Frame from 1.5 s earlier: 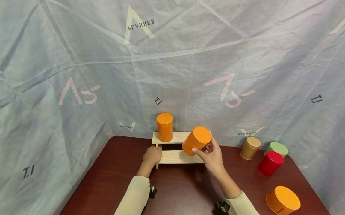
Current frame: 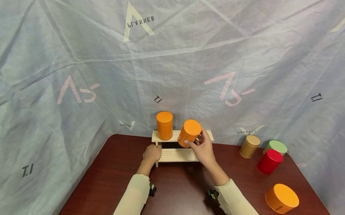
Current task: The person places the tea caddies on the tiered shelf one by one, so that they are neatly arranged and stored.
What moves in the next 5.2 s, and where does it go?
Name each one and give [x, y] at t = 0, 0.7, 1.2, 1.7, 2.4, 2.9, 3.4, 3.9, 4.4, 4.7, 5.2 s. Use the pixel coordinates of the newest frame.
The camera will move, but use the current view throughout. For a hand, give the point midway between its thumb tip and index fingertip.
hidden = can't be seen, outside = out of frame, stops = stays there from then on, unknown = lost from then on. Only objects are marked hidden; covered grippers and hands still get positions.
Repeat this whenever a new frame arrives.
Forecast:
tall orange tea caddy: [189, 133] [187, 130] [185, 128] stops
right hand: [192, 133] [189, 128] [188, 126] [187, 126] [187, 129] [187, 131] [189, 133] [192, 138] [195, 140] [198, 142] [207, 146]

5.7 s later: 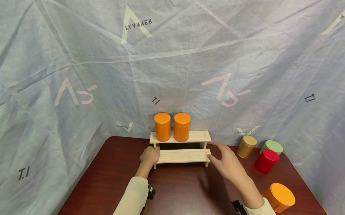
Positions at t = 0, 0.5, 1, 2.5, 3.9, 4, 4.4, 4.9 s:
right hand: [212, 148] [218, 149] [219, 152] [235, 148] [251, 144] [253, 143] [260, 137] [263, 138]

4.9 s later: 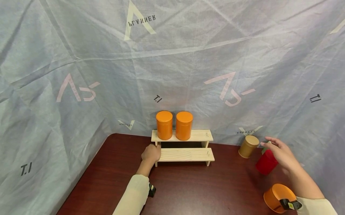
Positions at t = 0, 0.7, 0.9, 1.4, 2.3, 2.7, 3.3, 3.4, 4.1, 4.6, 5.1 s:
red tea caddy: [267, 162] [267, 162] [266, 162] [260, 157] [257, 144] [266, 148] [255, 145] [254, 143] [249, 147] [248, 149] [251, 148]
right hand: [266, 139] [264, 149] [266, 151] [266, 147] [268, 134] [273, 133] [258, 135] [257, 135] [247, 135] stops

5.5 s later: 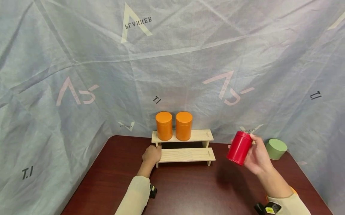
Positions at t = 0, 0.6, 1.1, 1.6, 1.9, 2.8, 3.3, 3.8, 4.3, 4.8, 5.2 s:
red tea caddy: [240, 148] [232, 148] [226, 145] [217, 141] [214, 138] [205, 134] [204, 132] [201, 130] [200, 127] stops
right hand: [246, 134] [239, 135] [231, 135] [221, 135] [216, 135] [206, 132] [205, 131] [203, 130] [201, 131] stops

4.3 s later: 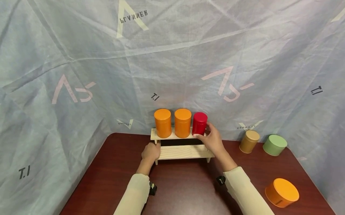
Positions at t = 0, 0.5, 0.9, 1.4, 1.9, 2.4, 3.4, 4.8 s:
right hand: [200, 128] [199, 129] [199, 129] [199, 130] [201, 130] [202, 130] [229, 129] [251, 135]

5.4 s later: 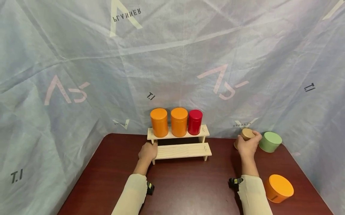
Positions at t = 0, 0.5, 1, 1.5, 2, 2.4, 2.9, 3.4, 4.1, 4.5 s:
gold tea caddy: [244, 137] [242, 134] [233, 133] [229, 133] [223, 134] [219, 133] [214, 133] [206, 134] [190, 140] [184, 143]
right hand: [250, 133] [248, 127] [238, 124] [233, 124] [225, 126] [222, 126] [216, 126] [207, 128] [192, 135] [188, 140]

